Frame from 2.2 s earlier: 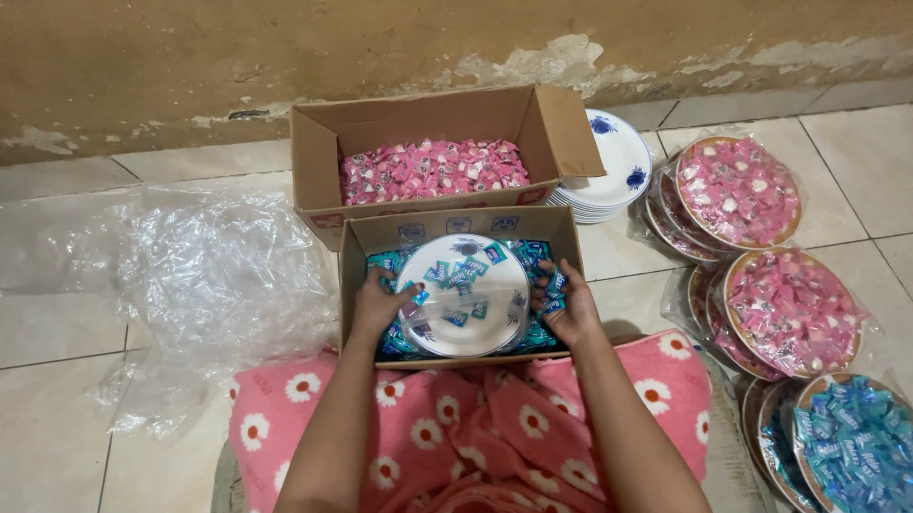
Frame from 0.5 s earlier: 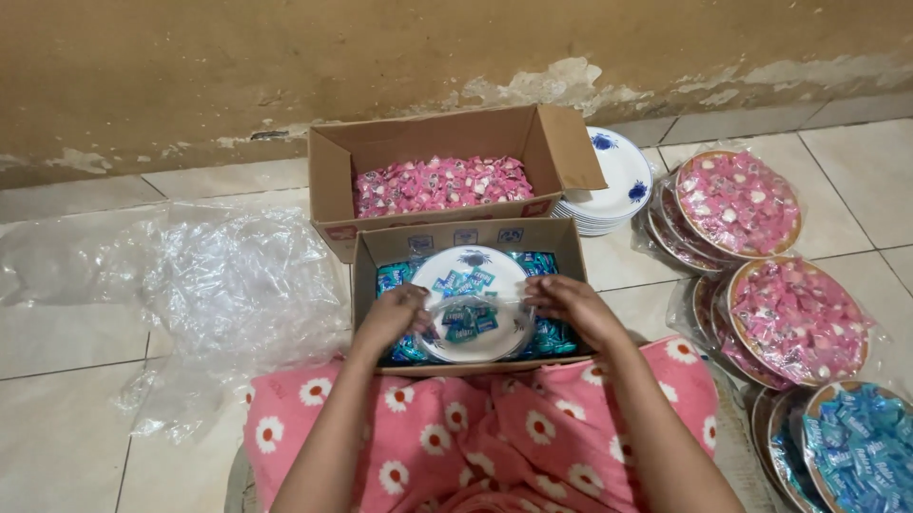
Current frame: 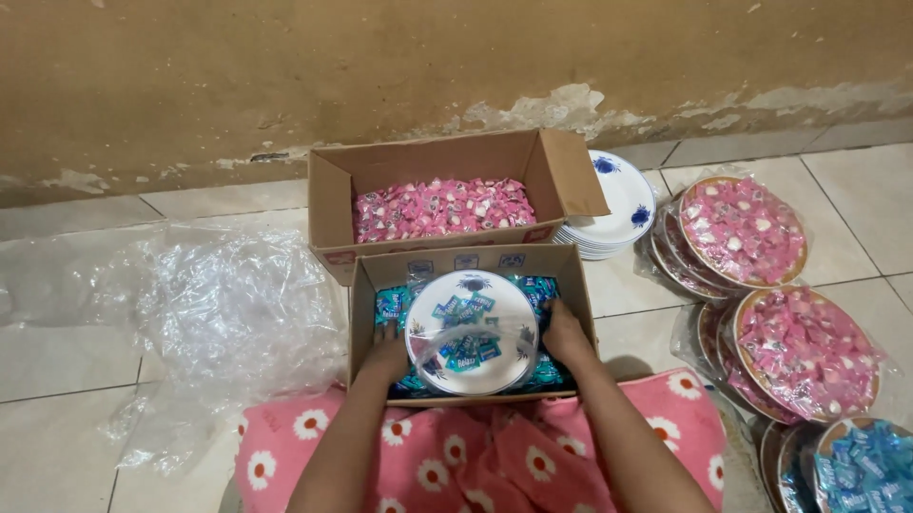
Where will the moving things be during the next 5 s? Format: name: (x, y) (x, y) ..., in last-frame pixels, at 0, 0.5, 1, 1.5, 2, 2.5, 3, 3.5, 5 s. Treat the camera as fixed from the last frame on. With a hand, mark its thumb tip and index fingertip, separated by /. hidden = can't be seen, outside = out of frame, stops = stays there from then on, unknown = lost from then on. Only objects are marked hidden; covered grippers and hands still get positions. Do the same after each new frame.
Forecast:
left hand: (408, 366)/(404, 329) (395, 348)/(397, 330) (392, 321)/(390, 302) (370, 300)/(390, 287) (392, 328)/(396, 325) (416, 327)/(407, 322) (392, 328)/(399, 310) (404, 351)/(408, 342) (355, 300)/(392, 284)
right hand: (550, 328)/(545, 306) (545, 334)/(540, 318) (557, 330)/(544, 314) (558, 333)/(541, 320) (552, 332)/(536, 320) (550, 333)/(533, 323) (556, 328)/(533, 303) (549, 323)/(542, 293) (534, 334)/(541, 313)

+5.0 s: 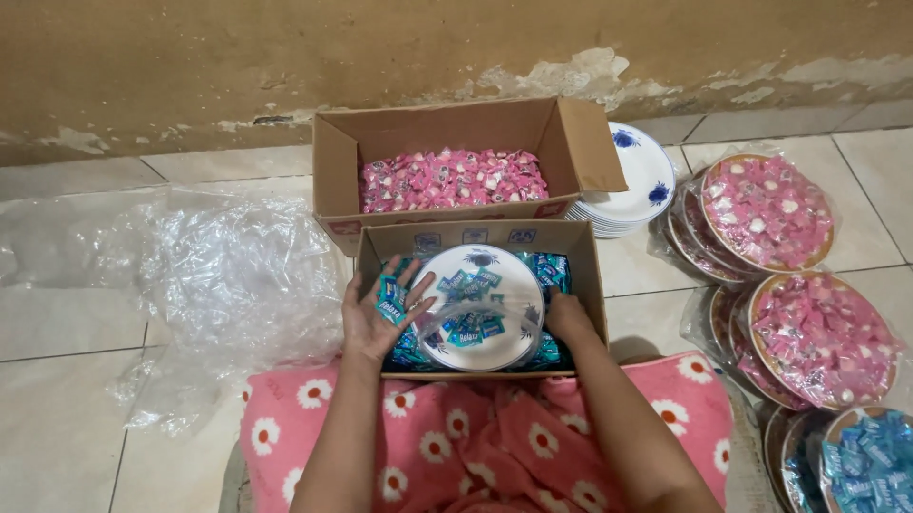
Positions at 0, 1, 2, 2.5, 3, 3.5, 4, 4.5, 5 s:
handful of blue wrapped candies: (391, 299) (384, 317) (385, 318) (397, 317) (448, 328) (463, 332) stops
handful of blue wrapped candies: hidden (569, 282) (565, 294) (491, 317) (487, 327) stops
left hand: (359, 273)/(398, 258) (359, 285)/(387, 278) (360, 286)/(387, 279) (388, 287)/(416, 285) (434, 281)/(468, 307) (411, 293)/(418, 285) (417, 346)/(409, 318) (408, 337)/(408, 315) (395, 301)/(400, 293)
right hand: (540, 313)/(549, 293) (605, 270)/(568, 250) (575, 277)/(556, 263) (495, 292)/(489, 294) (560, 296)/(546, 287) (558, 305)/(549, 292) (532, 329)/(537, 299) (548, 318)/(543, 298) (540, 327)/(543, 317)

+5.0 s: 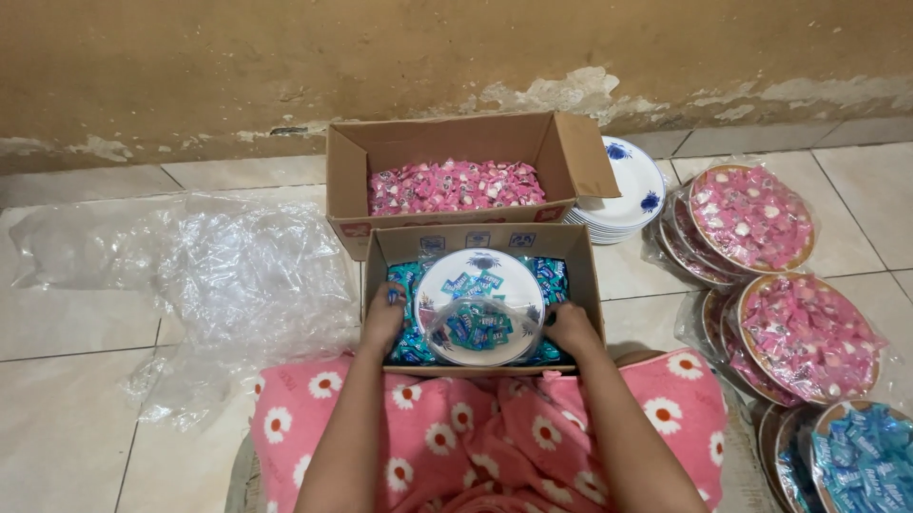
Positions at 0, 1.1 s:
left hand: (402, 301)/(406, 293) (412, 341)/(412, 334)

